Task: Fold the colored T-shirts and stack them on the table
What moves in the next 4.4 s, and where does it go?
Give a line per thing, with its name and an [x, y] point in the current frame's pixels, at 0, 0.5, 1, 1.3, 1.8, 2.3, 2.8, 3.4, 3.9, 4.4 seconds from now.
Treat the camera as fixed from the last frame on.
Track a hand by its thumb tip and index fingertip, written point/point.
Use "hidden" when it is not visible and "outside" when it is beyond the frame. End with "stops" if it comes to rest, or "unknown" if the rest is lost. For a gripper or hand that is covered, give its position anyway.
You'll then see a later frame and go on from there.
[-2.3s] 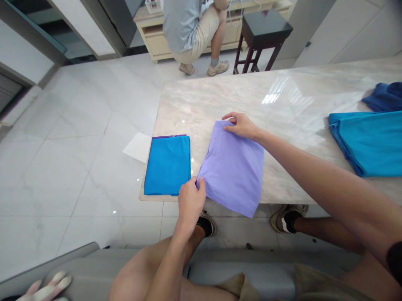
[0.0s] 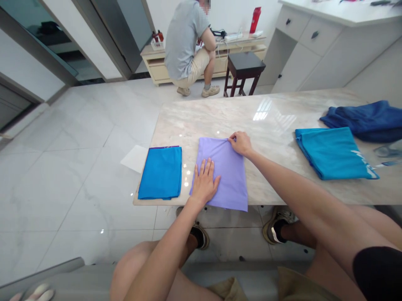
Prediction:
lavender T-shirt: [222, 173] [221, 175] [219, 173] [221, 174] [220, 178] [223, 174] [238, 160] [252, 155] [243, 175] [239, 173]
left hand: [218, 176]/[214, 161] [218, 176]/[215, 162] [206, 170]/[203, 158] [201, 173]/[198, 164] [195, 169]/[193, 169] [211, 164]/[205, 173] [217, 152]/[211, 155] [220, 133]/[208, 142] [210, 154]/[210, 158] [236, 184]/[232, 177]
right hand: [230, 139]/[229, 140] [220, 145]/[217, 139] [218, 171]/[214, 156] [240, 221]/[222, 209] [246, 168]/[246, 167] [235, 172]/[243, 180] [263, 151]/[263, 157] [290, 141]/[289, 145] [264, 148]/[268, 157] [251, 189]/[249, 182]

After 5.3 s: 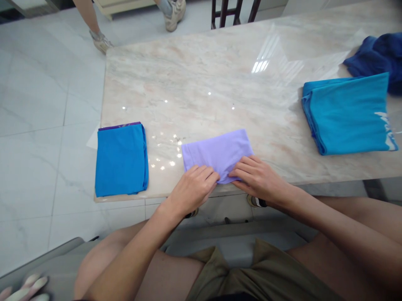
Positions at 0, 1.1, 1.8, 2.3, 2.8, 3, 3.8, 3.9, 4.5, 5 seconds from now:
lavender T-shirt: [218, 156] [217, 154] [217, 152] [216, 154] [215, 154] [214, 155] [210, 166] [221, 170] outside [373, 110]
left hand: [215, 180]/[214, 183] [215, 179]/[215, 182] [205, 178]/[209, 181] [212, 153]/[213, 138] [204, 161]/[193, 140] [192, 162]/[184, 146] [130, 133]/[142, 134] [136, 140]/[147, 140] [161, 152]/[164, 150] [178, 144]/[177, 144]
right hand: [231, 179]/[231, 179] [236, 174]/[237, 178] [241, 175]/[234, 179] [222, 152]/[212, 140] [225, 155]/[234, 128] [237, 152]/[237, 134] [228, 159]/[237, 163] [240, 163]/[247, 166] outside [393, 134]/[393, 136]

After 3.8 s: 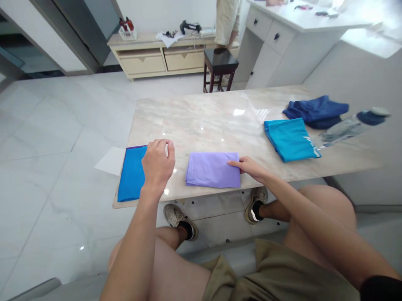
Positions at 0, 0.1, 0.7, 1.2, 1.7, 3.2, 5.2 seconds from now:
lavender T-shirt: [213, 170] [221, 170] [325, 164] [296, 135] [296, 140] stops
bright blue T-shirt with chest logos: [132, 174] [132, 174] [132, 174] [132, 174] [132, 174] [132, 174] [240, 139]
left hand: [171, 143]/[173, 146] [173, 147]/[175, 149] [183, 156]/[182, 159] [193, 154]/[189, 156] [206, 148]/[201, 151] [146, 217]/[149, 215] unknown
right hand: [225, 163]/[231, 167] [233, 163]/[237, 167] [352, 147]/[351, 152] [313, 147]/[315, 148] [294, 148]/[291, 141] [243, 173]/[237, 172] unknown

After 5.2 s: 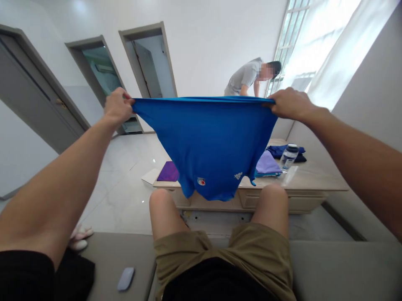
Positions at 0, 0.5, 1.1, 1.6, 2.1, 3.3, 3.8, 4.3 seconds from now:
bright blue T-shirt with chest logos: [207, 142] [212, 125] [225, 142] [220, 174] [220, 177] [213, 165] [215, 170] [215, 171]

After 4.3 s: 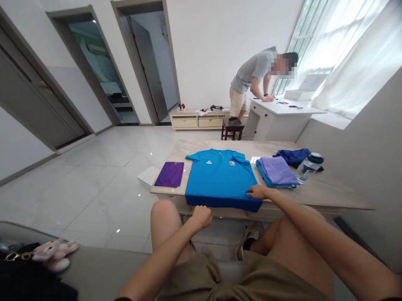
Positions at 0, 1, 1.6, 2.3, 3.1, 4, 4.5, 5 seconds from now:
right hand: [246, 194]/[245, 191] [233, 174]/[236, 168] [235, 194]/[238, 186] [241, 172]/[243, 169] [255, 171]/[259, 171] unknown

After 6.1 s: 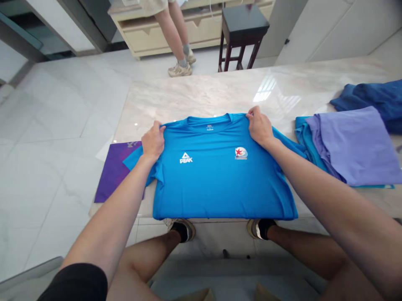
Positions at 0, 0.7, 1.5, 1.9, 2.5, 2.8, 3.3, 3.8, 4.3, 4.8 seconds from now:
bright blue T-shirt with chest logos: [217, 167] [216, 158] [217, 159] [218, 161] [216, 168] [214, 170] [213, 169] [216, 169] [214, 170] [218, 172]
left hand: [165, 127]/[163, 127] [155, 111]/[152, 107] [149, 179]/[147, 184] [163, 164]/[156, 166] [142, 183]/[137, 188] [155, 168]/[153, 170] [167, 169]/[165, 172] [171, 166]/[169, 169] [160, 165]/[159, 167] [148, 149]/[143, 151]
right hand: [248, 115]/[246, 113] [246, 96]/[246, 95] [280, 164]/[282, 169] [276, 160]/[287, 168] unknown

